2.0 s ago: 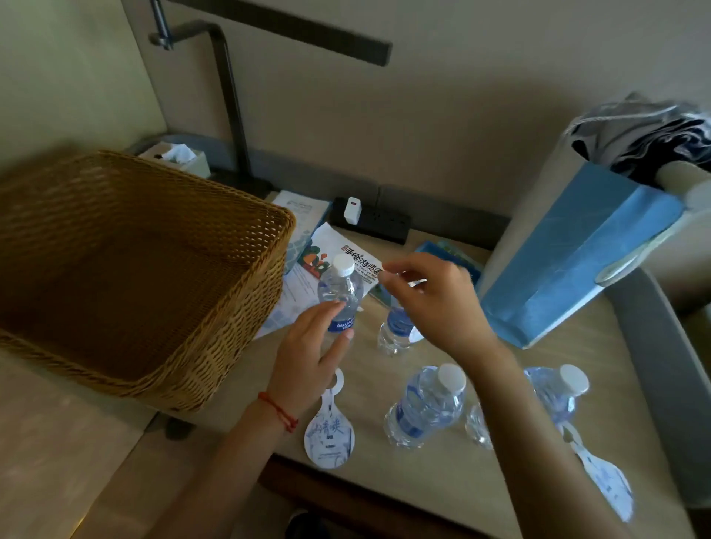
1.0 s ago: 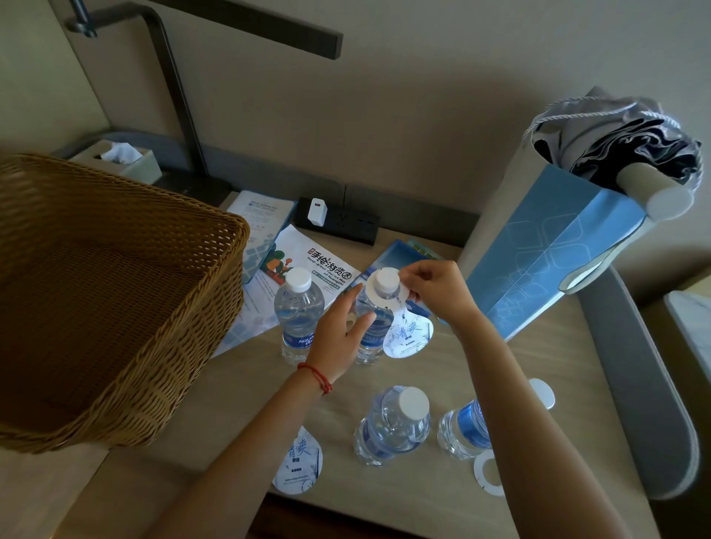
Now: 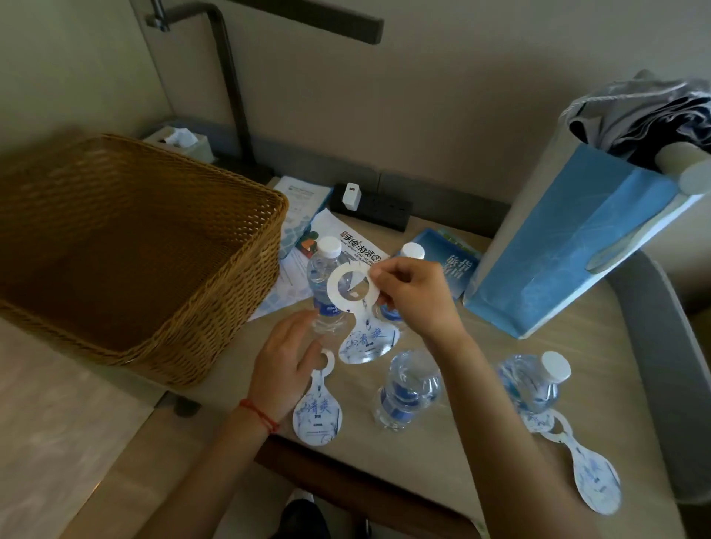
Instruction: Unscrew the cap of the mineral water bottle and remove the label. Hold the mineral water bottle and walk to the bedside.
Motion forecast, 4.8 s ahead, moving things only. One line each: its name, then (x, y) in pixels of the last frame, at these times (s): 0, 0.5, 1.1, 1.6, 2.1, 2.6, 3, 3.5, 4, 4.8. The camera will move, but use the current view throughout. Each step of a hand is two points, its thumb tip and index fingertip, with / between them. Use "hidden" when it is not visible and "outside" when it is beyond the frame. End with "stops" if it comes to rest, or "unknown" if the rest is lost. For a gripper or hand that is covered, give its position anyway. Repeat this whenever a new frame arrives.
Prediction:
white and blue paper bottle tag: (363, 323) (315, 389) (324, 404) stops
clear water bottle with blue label: (327, 287) (327, 287) (327, 287) (327, 287) (329, 284) (330, 284) (328, 282) (308, 259) (264, 311) outside
clear water bottle with blue label: (397, 295) (397, 295) (397, 295) (397, 295) (400, 289) (400, 288) (402, 275) (390, 256) (373, 314) outside
left hand: (319, 338)/(318, 315) (272, 367)/(264, 368) (279, 367)/(270, 351) (309, 305)/(297, 272) (347, 290)/(323, 255) (346, 289)/(327, 259) (343, 278)/(330, 258) (317, 237)/(315, 224) (270, 271)/(265, 262) outside
right hand: (372, 268)/(366, 276) (323, 345)/(317, 347) (329, 343)/(335, 336) (361, 254)/(369, 233) (385, 288)/(411, 258) (381, 292)/(410, 262) (392, 273)/(408, 251) (387, 229)/(394, 218) (361, 274)/(368, 263) outside

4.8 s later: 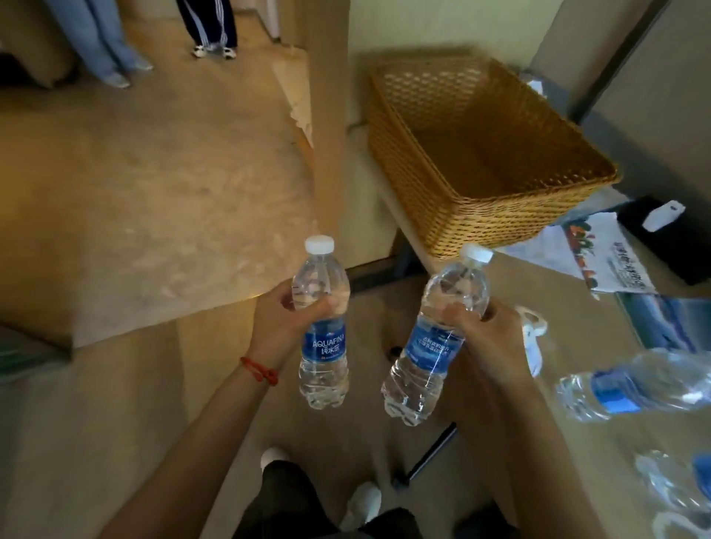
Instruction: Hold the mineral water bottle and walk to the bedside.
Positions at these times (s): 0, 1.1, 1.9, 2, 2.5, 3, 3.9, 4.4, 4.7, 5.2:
clear water bottle with blue label: (322, 325) outside outside outside hidden hidden hidden hidden hidden hidden
clear water bottle with blue label: (439, 336) (34, 297) outside outside outside hidden hidden hidden hidden hidden
left hand: (334, 298)/(325, 279) outside outside outside unknown
right hand: (440, 297)/(445, 294) outside outside outside unknown

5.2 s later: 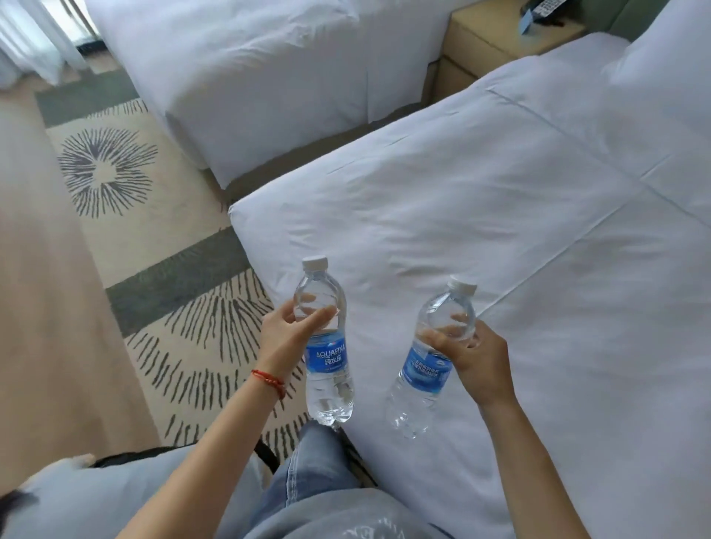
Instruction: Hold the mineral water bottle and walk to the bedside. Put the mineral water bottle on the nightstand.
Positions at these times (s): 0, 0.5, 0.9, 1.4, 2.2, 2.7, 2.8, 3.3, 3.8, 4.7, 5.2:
clear water bottle with blue label: (324, 343) (312, 250) (282, 224) (165, 149) (139, 59) (191, 17) (205, 10) outside outside outside outside
clear water bottle with blue label: (431, 358) (397, 252) (362, 226) (233, 150) (190, 58) (222, 9) (236, 4) outside outside outside outside
left hand: (332, 311)/(323, 300) (323, 217)/(319, 213) (285, 192)/(282, 187) (169, 122)/(164, 115) (138, 28)/(139, 34) outside outside outside outside outside outside
right hand: (422, 333)/(437, 325) (392, 229)/(403, 229) (356, 206)/(368, 204) (230, 133)/(241, 134) (184, 41)/(199, 45) outside outside outside outside outside outside

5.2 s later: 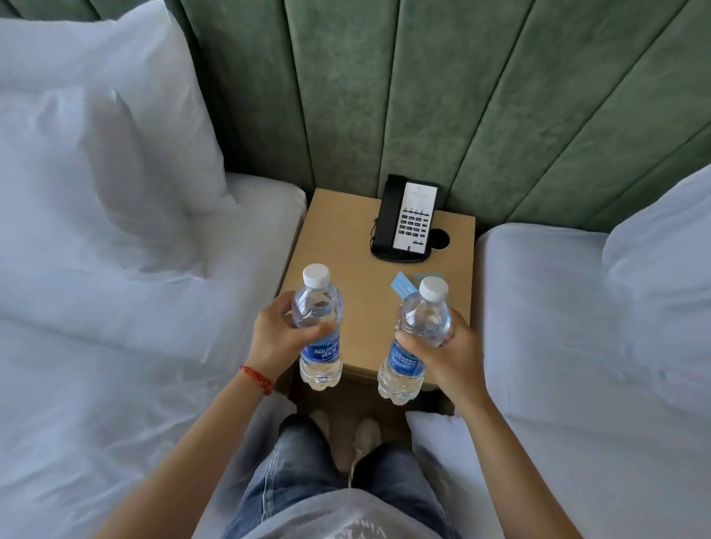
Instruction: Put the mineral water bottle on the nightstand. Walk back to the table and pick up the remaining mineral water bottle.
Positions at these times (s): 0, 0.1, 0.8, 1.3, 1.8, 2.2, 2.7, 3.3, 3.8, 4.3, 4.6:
clear water bottle with blue label: (319, 331) (321, 312) (325, 255) (322, 254) (321, 260) (321, 265) stops
clear water bottle with blue label: (413, 342) (410, 326) (388, 270) (377, 262) (376, 273) (377, 277) stops
left hand: (334, 323)/(320, 298) (337, 305)/(322, 282) (335, 264)/(321, 240) (330, 263)/(319, 241) (326, 273)/(317, 249) (327, 279)/(319, 251) (316, 274)/(305, 258) (310, 304)/(292, 291) (277, 380)/(252, 371) (224, 520)/(188, 523) outside
right hand: (399, 335)/(415, 314) (397, 317)/(415, 300) (371, 271)/(396, 252) (361, 266)/(384, 247) (359, 280)/(383, 261) (359, 285)/(384, 265) (366, 281)/(388, 266) (363, 296)/(370, 280) (327, 330)/(318, 303) (262, 435)/(244, 402) outside

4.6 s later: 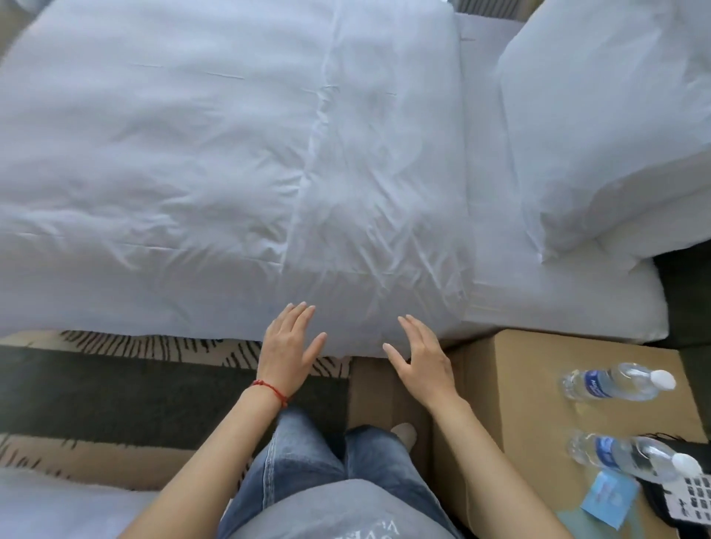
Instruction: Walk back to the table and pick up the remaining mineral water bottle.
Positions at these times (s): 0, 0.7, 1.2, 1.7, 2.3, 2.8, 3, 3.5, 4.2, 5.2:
left hand: (322, 333)/(310, 305) (86, 361)/(63, 351) outside outside outside outside outside outside unknown
right hand: (386, 342)/(400, 313) (164, 298)/(165, 271) (13, 250)/outside outside outside outside outside outside unknown

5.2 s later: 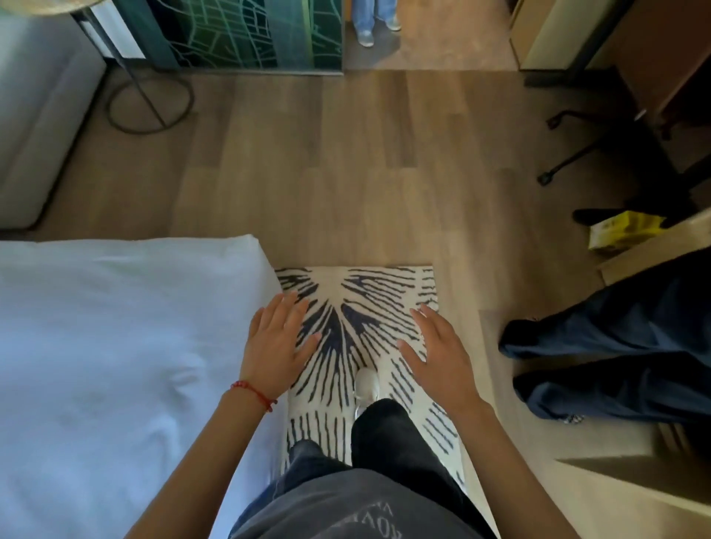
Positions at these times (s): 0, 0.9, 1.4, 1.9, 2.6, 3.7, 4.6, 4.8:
left hand: (324, 328)/(303, 309) (326, 59)/(316, 63) outside/(374, 1) outside outside outside outside outside
right hand: (401, 340)/(412, 309) (387, 84)/(397, 74) (433, 27)/(444, 21) outside outside outside outside outside

